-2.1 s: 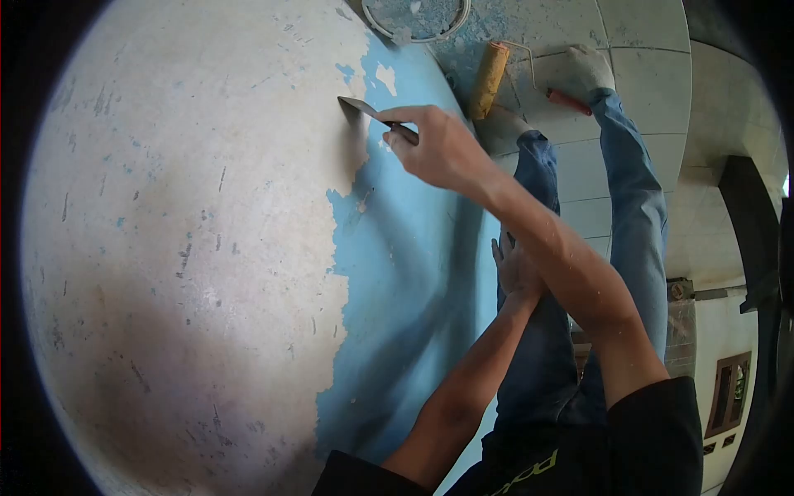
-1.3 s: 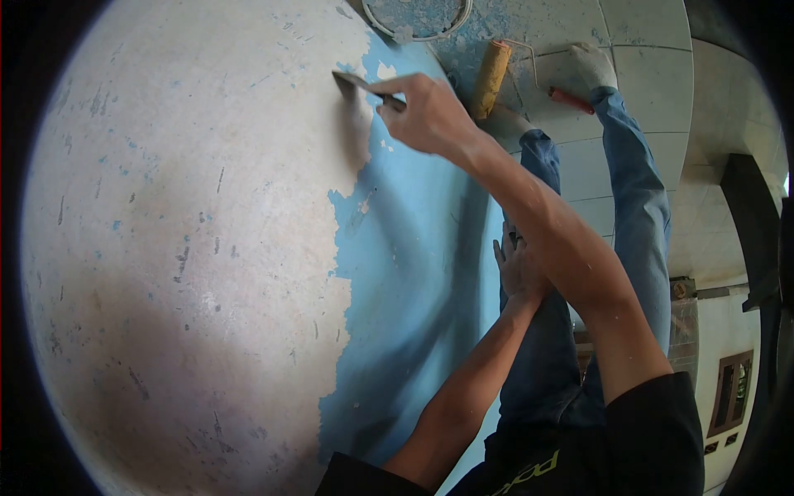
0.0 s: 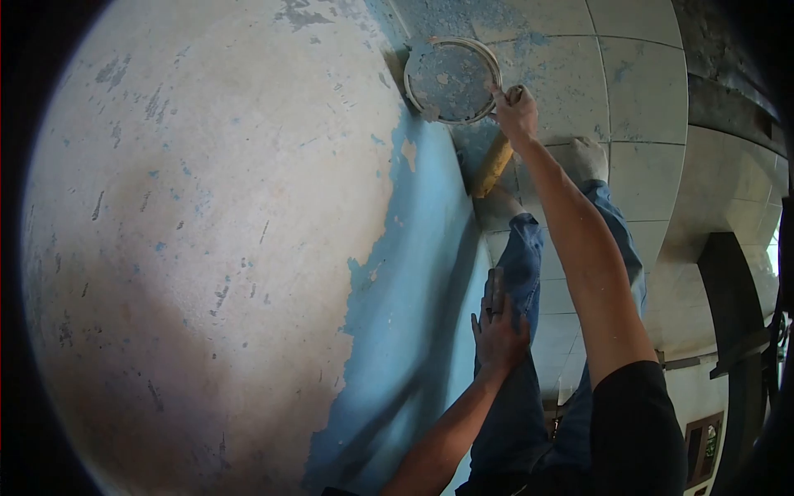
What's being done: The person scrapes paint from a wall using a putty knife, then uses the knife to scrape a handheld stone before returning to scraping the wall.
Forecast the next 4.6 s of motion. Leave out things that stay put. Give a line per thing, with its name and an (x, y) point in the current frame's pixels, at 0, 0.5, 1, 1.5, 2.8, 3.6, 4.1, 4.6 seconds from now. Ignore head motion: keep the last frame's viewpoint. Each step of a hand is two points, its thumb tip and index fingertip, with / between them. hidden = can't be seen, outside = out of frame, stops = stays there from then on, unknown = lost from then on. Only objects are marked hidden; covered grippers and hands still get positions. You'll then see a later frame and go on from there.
metal putty knife: (514, 94) (580, 73) (449, 171) (414, 177) (429, 149) (401, 171) (394, 156) (401, 181)
round bucket with paint flakes: (452, 81) (516, 72) (525, 104) stops
right hand: (489, 86)/(504, 101) (557, 71)/(570, 81) (444, 197)/(452, 164) (411, 200)/(408, 167) (430, 156)/(425, 146) (411, 184)/(400, 172) (398, 163)/(389, 150) (406, 185)/(395, 166)

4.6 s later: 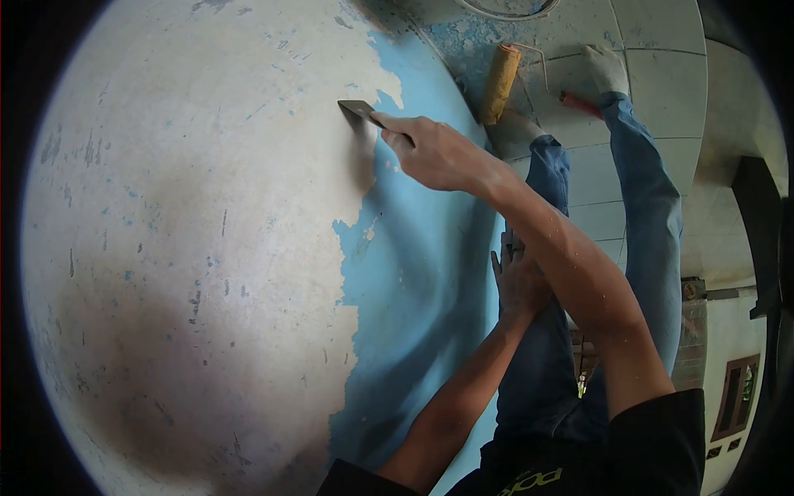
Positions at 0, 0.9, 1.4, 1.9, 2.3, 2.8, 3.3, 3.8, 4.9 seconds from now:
metal putty knife: (377, 122) (375, 111) (369, 88) (375, 154) (382, 141) (437, 100) (408, 85) (413, 81) (405, 60)
right hand: (381, 125)/(368, 108) (387, 117)/(377, 117) (377, 102)/(372, 98) (381, 158)/(367, 133) (394, 148)/(384, 130) (450, 118)/(443, 91) (416, 90)/(412, 82) (420, 95)/(416, 87) (415, 74)/(406, 69)

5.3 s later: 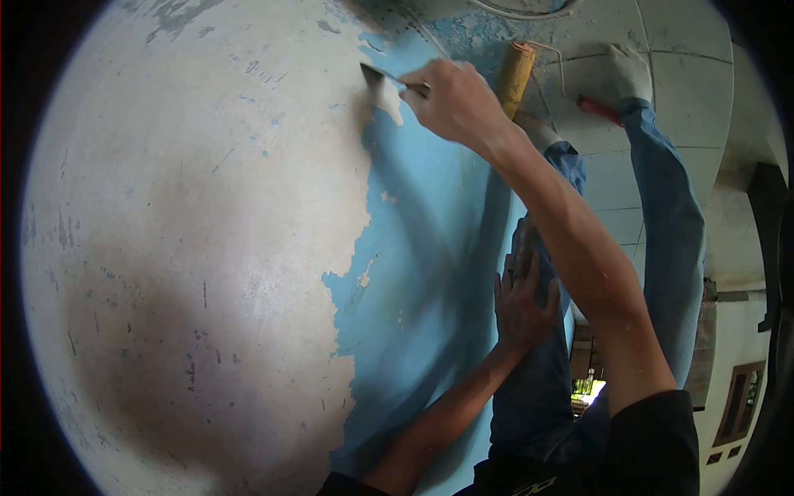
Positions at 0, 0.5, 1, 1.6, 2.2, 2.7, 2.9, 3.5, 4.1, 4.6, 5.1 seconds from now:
metal putty knife: (397, 81) (396, 65) (396, 60) (386, 62) (375, 47) (383, 43) (384, 39) (380, 22) (375, 19) (353, 24) (363, 15)
right hand: (407, 92)/(403, 79) (407, 75)/(404, 65) (406, 69)/(403, 62) (394, 70)/(392, 61) (385, 56)/(381, 49) (394, 52)/(385, 51) (392, 46)/(387, 40) (392, 30)/(381, 26) (382, 28)/(377, 24) (366, 30)/(362, 27) (374, 22)/(370, 17)

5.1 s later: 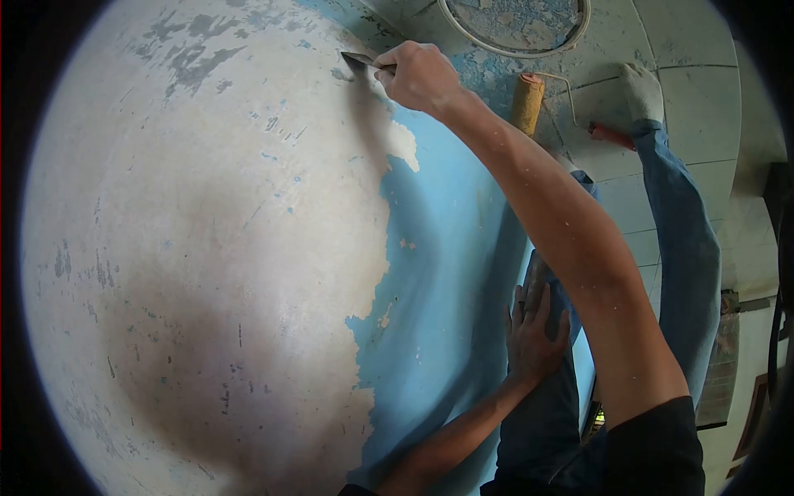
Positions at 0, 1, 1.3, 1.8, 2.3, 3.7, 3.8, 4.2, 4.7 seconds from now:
metal putty knife: (373, 63) (370, 63) (339, 61) (402, 144) (422, 135) (433, 151) (433, 149) (436, 144) (426, 117)
right hand: (384, 71)/(380, 64) (377, 74)/(374, 65) (355, 72)/(349, 69) (413, 154)/(409, 143) (431, 140)/(432, 130) (442, 161)/(439, 151) (445, 158)/(437, 153) (443, 154)/(441, 146) (430, 129)/(430, 120)

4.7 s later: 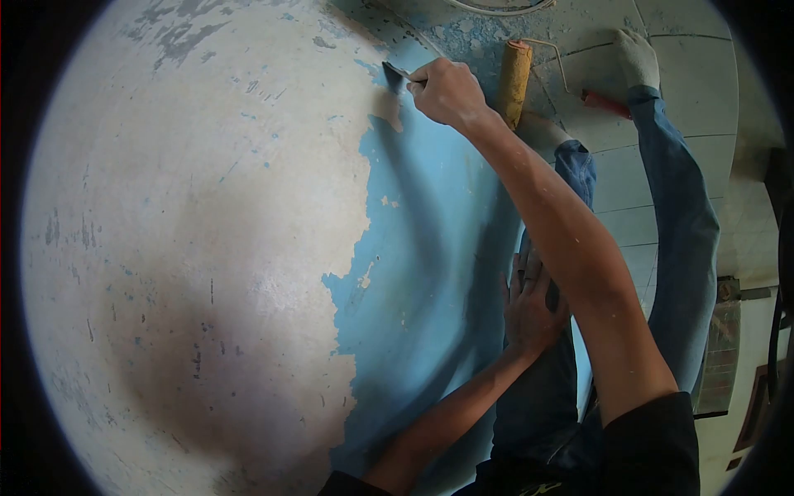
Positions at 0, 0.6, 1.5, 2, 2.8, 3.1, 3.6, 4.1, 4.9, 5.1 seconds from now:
metal putty knife: (408, 78) (398, 78) (395, 59) (391, 51) (376, 73) (368, 73) (370, 62) (396, 100) (405, 91) (408, 111)
right hand: (412, 89)/(413, 82) (406, 88)/(402, 80) (402, 62)/(400, 57) (400, 62)/(394, 59) (389, 79)/(385, 74) (381, 77)/(375, 72) (385, 69)/(382, 65) (406, 107)/(403, 100) (417, 98)/(414, 94) (419, 121)/(416, 114)

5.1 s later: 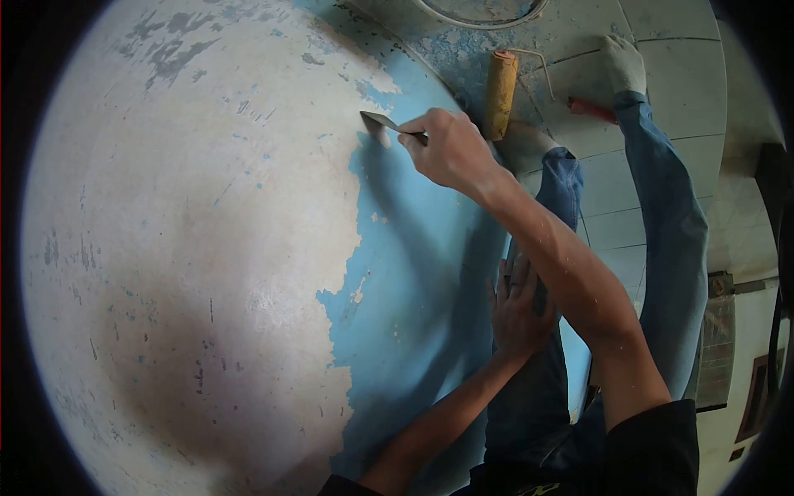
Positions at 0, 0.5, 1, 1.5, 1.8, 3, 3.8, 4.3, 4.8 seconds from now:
metal putty knife: (396, 128) (405, 113) (406, 116) (405, 114) (402, 120) (568, 179) (491, 173) (397, 121) (405, 125)
gray sharpening stone: (519, 260) (519, 261) (520, 253) (519, 254) (518, 255) (549, 290) (524, 285) (515, 258) (499, 234)
right hand: (407, 138)/(404, 131) (413, 122)/(412, 116) (416, 122)/(412, 118) (414, 120)/(412, 112) (414, 129)/(411, 121) (561, 194)/(559, 183) (494, 183)/(493, 167) (402, 136)/(398, 119) (420, 139)/(414, 129)

